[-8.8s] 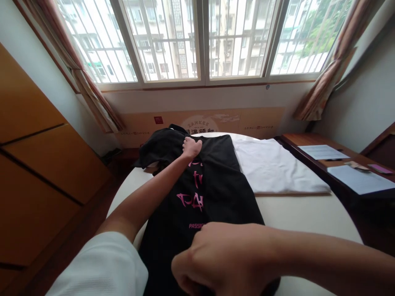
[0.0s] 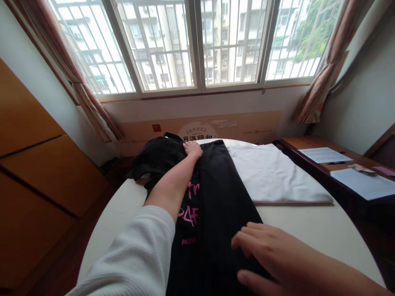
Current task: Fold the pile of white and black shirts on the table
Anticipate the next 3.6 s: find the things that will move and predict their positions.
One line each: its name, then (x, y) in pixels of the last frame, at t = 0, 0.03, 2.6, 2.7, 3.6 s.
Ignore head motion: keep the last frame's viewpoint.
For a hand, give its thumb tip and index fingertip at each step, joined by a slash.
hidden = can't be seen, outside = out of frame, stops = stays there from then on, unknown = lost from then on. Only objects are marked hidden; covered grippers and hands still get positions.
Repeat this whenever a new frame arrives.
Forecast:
black T-shirt with pink lettering: (207, 206) (207, 205) (213, 213) (213, 212) (216, 205)
left hand: (200, 148)/(194, 143) (196, 149)/(190, 143) (200, 158)/(197, 153) (194, 152)/(191, 146) (183, 144)/(181, 140)
right hand: (242, 280)/(234, 260) (236, 270)/(228, 249) (212, 151)/(214, 152) unknown

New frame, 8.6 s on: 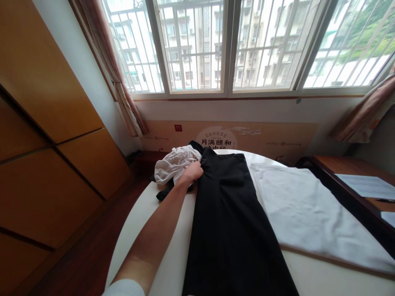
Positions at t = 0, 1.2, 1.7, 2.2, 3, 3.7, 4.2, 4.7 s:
black T-shirt with pink lettering: (230, 218) (229, 221) (231, 226) (232, 228) (230, 210) (230, 217) (232, 233) (232, 213)
left hand: (201, 172)/(202, 174) (203, 171)/(202, 171) (204, 186)/(195, 178) (206, 204)/(205, 195) (207, 207)/(206, 201) (215, 222)/(217, 215) (221, 261)/(216, 265) (216, 166)/(214, 168)

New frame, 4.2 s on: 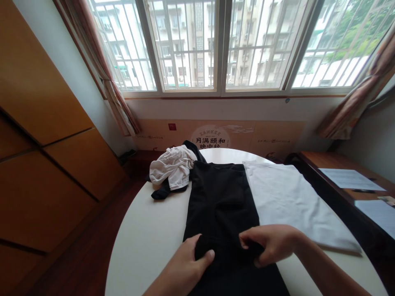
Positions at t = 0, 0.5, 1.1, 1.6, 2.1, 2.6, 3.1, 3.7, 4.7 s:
black T-shirt with pink lettering: (223, 226) (224, 208) (224, 202) (219, 202) (219, 202) (219, 202) (219, 203) (219, 236) (262, 210)
left hand: (213, 251)/(209, 255) (208, 166)/(207, 168) (203, 161)/(199, 162) (192, 198)/(186, 196) (200, 218)/(191, 195) (187, 215)/(186, 204) (193, 210)/(190, 208) (184, 276)/(168, 267) unknown

